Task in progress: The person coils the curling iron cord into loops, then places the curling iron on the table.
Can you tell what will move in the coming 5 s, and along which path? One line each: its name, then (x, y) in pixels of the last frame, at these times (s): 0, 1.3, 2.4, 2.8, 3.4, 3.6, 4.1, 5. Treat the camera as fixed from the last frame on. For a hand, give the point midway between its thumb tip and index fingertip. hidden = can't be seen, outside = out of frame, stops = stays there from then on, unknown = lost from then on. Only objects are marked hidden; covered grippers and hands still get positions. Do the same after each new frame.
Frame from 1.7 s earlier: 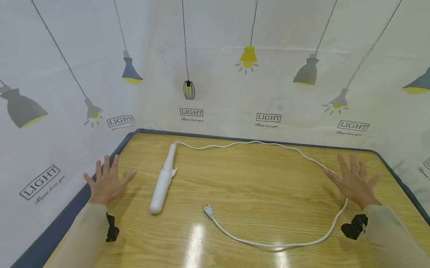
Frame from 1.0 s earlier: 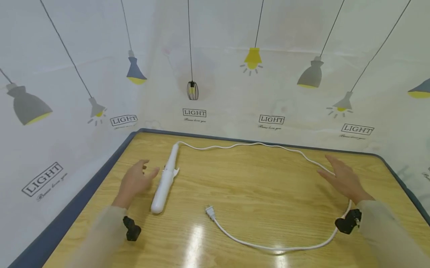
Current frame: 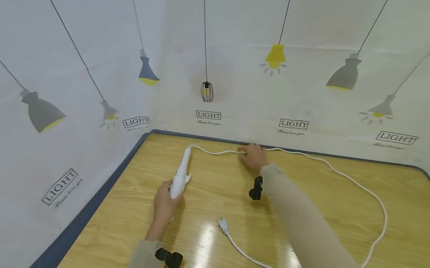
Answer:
white curling iron with power cord: (179, 180) (204, 150) (253, 185) (258, 207) (250, 185) (249, 181) (249, 170) (253, 189)
left hand: (180, 185) (200, 154) (238, 185) (241, 202) (239, 184) (239, 179) (240, 170) (239, 190)
right hand: (239, 152) (288, 156) (293, 176) (298, 161) (319, 165) (324, 176) (322, 196) (298, 178)

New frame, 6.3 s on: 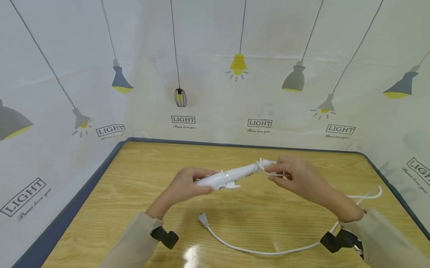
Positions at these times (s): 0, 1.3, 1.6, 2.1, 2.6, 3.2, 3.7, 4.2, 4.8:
white curling iron with power cord: (225, 178) (240, 188) (240, 198) (236, 195) (227, 172) (229, 167) (232, 168) (241, 189) (242, 209)
left hand: (217, 178) (223, 187) (223, 195) (222, 193) (218, 175) (221, 169) (223, 172) (225, 190) (224, 205)

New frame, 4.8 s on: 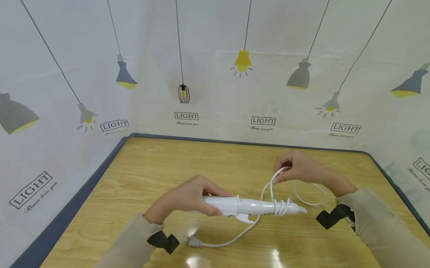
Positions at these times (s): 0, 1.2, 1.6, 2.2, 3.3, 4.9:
white curling iron with power cord: (244, 206) (235, 166) (245, 191) (246, 203) (237, 172) (245, 193)
left hand: (227, 202) (224, 170) (228, 190) (230, 201) (226, 175) (226, 191)
right hand: (272, 177) (277, 169) unknown

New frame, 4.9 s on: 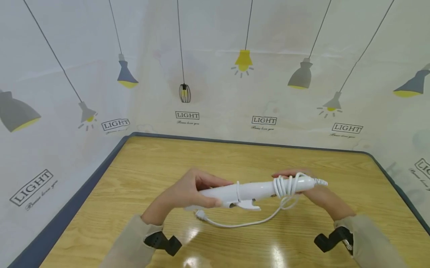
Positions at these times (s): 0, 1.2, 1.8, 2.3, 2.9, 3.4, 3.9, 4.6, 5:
white curling iron with power cord: (245, 192) (241, 192) (235, 183) (234, 183) (237, 187) (231, 165) (235, 166) (246, 195) (243, 212)
left hand: (227, 190) (228, 192) (222, 184) (222, 185) (227, 186) (221, 169) (224, 170) (229, 193) (225, 206)

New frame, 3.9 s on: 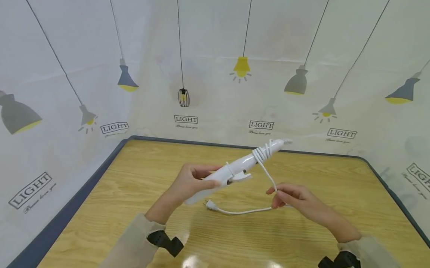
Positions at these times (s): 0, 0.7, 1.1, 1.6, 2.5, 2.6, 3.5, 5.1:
white curling iron with power cord: (233, 169) (244, 197) (241, 214) (237, 214) (233, 187) (233, 185) (221, 162) (232, 197)
left hand: (221, 172) (226, 195) (223, 207) (223, 210) (221, 187) (220, 186) (211, 168) (215, 194)
right hand: (271, 189) (269, 185) (266, 187) (264, 191) (274, 187) (274, 186) (268, 197) (259, 182)

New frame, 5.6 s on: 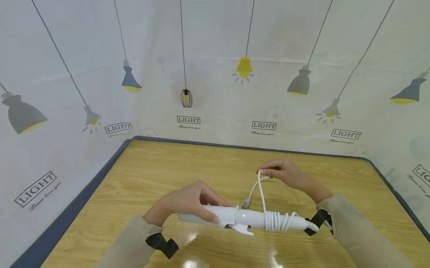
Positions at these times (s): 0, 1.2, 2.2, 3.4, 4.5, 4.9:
white curling iron with power cord: (243, 217) (225, 168) (241, 197) (239, 205) (239, 175) (246, 196)
left hand: (226, 209) (216, 171) (221, 194) (227, 202) (225, 178) (228, 195)
right hand: (258, 170) (269, 187) (268, 181) (264, 187) (268, 183) unknown

